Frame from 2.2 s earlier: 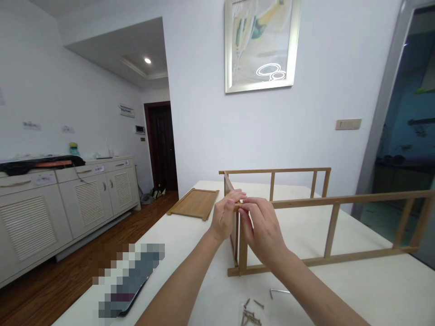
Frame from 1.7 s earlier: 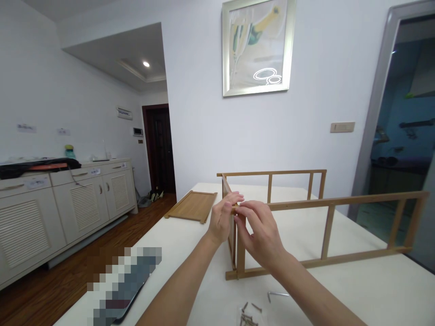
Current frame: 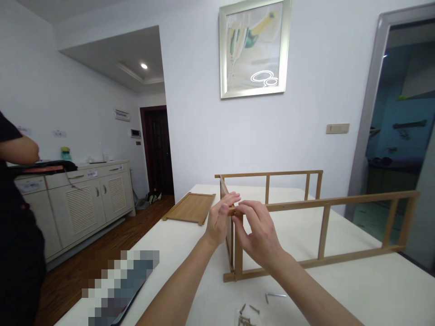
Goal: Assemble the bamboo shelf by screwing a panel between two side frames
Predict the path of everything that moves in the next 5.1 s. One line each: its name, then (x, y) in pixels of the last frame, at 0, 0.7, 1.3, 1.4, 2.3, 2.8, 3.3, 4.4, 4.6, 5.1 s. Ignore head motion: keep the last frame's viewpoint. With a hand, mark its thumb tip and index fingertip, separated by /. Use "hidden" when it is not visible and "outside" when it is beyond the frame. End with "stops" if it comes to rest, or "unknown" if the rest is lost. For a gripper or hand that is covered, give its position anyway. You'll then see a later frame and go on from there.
left hand: (225, 202)/(242, 199) (226, 202)/(242, 199) (224, 202)/(241, 199) (224, 202)/(241, 199) (225, 202)/(241, 199) (224, 203)/(240, 197) (219, 241)/(217, 245) (231, 282)/(232, 288) (229, 283)/(235, 283) (231, 279)/(231, 283)
right hand: (239, 217)/(234, 211) (240, 218)/(233, 210) (240, 215)/(233, 213) (238, 215)/(233, 214) (236, 214)/(235, 215) (265, 263)/(261, 261) (270, 267)/(263, 266) (267, 272)/(261, 268) stops

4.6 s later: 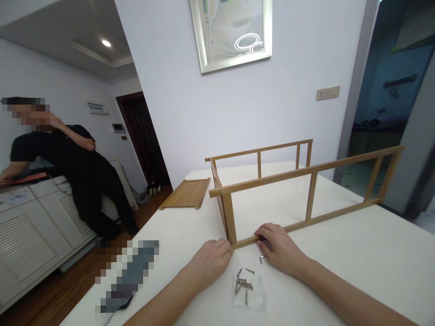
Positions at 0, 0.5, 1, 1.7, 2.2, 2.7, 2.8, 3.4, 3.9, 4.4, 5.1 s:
left hand: (227, 254)/(233, 253) (228, 250)/(229, 254) (225, 250)/(234, 245) (222, 249)/(235, 246) (228, 251)/(229, 253) (228, 249)/(227, 251) (227, 250)/(228, 253) (228, 250)/(228, 253) (227, 248)/(229, 251) stops
right hand: (261, 240)/(254, 237) (261, 240)/(254, 237) (261, 241)/(255, 237) (261, 241)/(254, 237) (258, 240)/(254, 236) (257, 239)/(254, 236) (257, 239)/(253, 236) (259, 239)/(254, 236) (258, 237)/(252, 236) (253, 241)/(244, 241) (249, 241)/(243, 240)

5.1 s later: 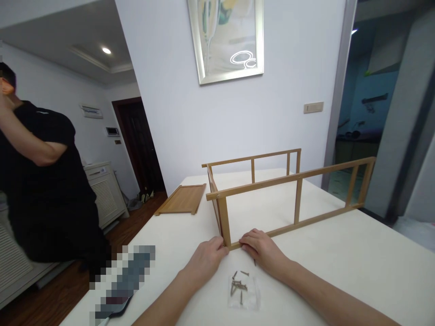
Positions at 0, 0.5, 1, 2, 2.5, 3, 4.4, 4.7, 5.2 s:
left hand: (225, 251)/(226, 253) (224, 250)/(224, 254) (223, 251)/(224, 253) (220, 249)/(229, 246) (223, 250)/(226, 253) (222, 250)/(226, 254) (223, 249)/(227, 251) (224, 249)/(226, 250) (220, 202)/(216, 202)

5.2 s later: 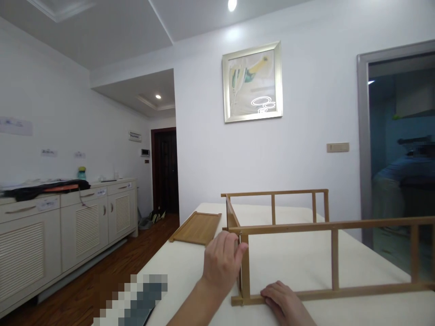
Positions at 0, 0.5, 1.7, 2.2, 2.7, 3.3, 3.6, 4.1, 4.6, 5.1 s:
left hand: (243, 242)/(238, 242) (241, 234)/(242, 235) (243, 235)/(240, 231) (243, 233)/(242, 235) (239, 234)/(244, 230) (239, 233)/(240, 231) (240, 233)/(240, 233) (241, 232)/(243, 231) (241, 235)/(238, 227) (241, 233)/(243, 232)
right hand: (264, 295)/(258, 299) (266, 295)/(261, 303) (270, 299)/(263, 303) stops

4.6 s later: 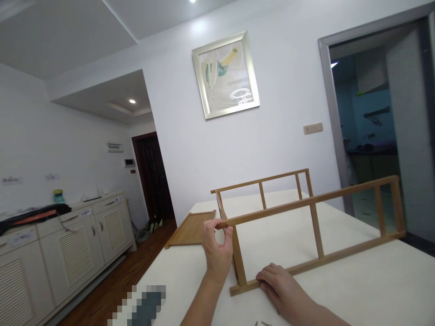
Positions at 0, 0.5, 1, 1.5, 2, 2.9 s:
left hand: (228, 227)/(223, 220) (227, 225)/(229, 224) (227, 227)/(227, 222) (227, 225)/(232, 222) (226, 224)/(229, 225) (227, 261)/(227, 265)
right hand: (262, 280)/(257, 286) (262, 280)/(257, 286) (263, 280)/(257, 285) (262, 280)/(257, 285) (264, 279)/(257, 283) (295, 308)/(289, 309)

